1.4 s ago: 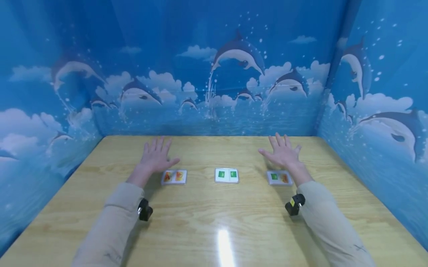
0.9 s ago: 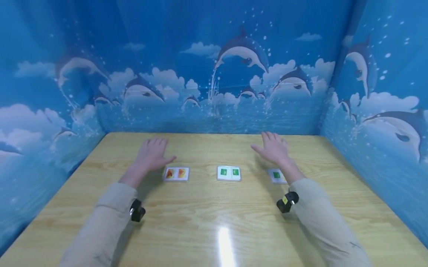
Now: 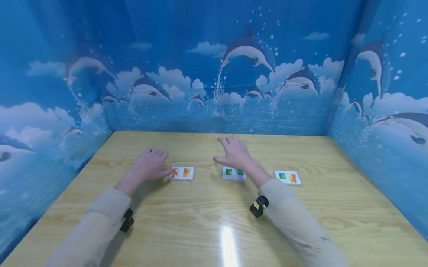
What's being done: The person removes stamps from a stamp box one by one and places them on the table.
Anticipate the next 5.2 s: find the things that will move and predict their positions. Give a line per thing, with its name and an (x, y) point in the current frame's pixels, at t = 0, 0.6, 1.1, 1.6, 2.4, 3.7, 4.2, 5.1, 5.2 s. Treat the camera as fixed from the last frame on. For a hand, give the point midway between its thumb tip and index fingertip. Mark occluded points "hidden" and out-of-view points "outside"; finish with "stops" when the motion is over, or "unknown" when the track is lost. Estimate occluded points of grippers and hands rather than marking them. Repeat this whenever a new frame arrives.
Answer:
left hand: (168, 164) (172, 170) (173, 173) stops
right hand: (215, 148) (195, 160) (189, 169) (189, 173) (188, 176) (187, 173) (188, 174) (195, 169) (196, 169)

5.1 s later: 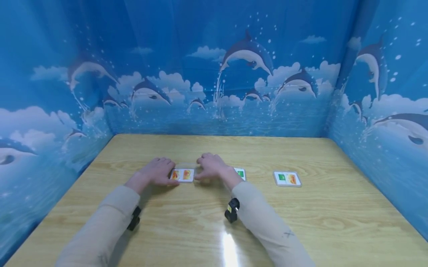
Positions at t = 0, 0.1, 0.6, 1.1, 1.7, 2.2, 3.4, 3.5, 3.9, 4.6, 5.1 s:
clear plastic stamp box lid: (188, 171) (189, 170) (192, 170) (194, 171) (192, 177) (189, 183) (183, 199) stops
right hand: (195, 170) (196, 170) (199, 169) (201, 171) (200, 177) (197, 182) (191, 200) (191, 200) (190, 197) (195, 176) (192, 163)

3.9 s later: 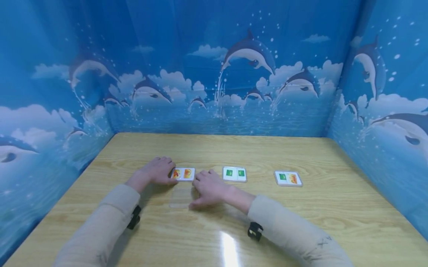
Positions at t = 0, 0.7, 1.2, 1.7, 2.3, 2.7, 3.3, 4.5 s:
orange and yellow stamp: (188, 174) (188, 174) (188, 174) (188, 174) (188, 174) (188, 174) (189, 171) (195, 161)
right hand: (191, 196) (196, 175) (193, 162) (190, 165) (189, 171) (189, 173) (191, 171) (200, 161)

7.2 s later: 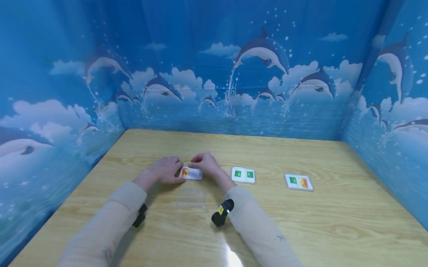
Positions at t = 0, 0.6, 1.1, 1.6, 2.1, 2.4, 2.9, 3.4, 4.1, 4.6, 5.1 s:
orange and yellow stamp: (185, 172) (185, 172) (185, 172) (185, 171) (185, 170) (186, 170) (190, 167) (192, 157) (190, 160) (191, 161) (193, 162)
right hand: (189, 163) (186, 171) (187, 171) (186, 170) (188, 168) (190, 168) (194, 165) (197, 158) (196, 159) (196, 160) (199, 158)

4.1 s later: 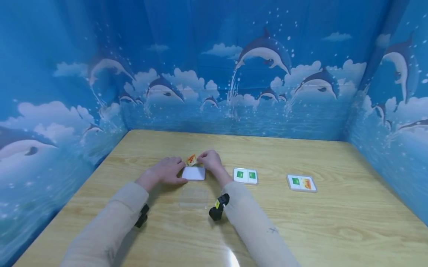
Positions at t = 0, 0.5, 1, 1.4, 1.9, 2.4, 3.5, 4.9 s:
left hand: (185, 175) (185, 176) (185, 175) (185, 173) (180, 165) (179, 169) (190, 194) (192, 193)
right hand: (197, 160) (198, 160) (201, 159) (201, 157) (204, 158) (209, 166) (201, 194) (203, 193)

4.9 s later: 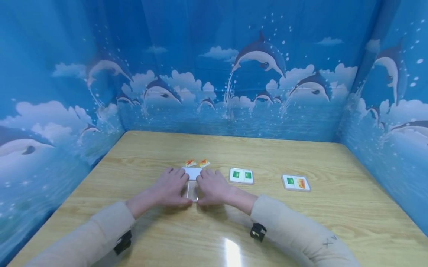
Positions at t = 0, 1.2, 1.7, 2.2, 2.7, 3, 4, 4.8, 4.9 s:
clear plastic stamp box lid: (192, 191) (191, 170) stops
left hand: (188, 192) (188, 169) (186, 170) (186, 172) stops
right hand: (199, 192) (197, 171) (196, 171) (195, 172) stops

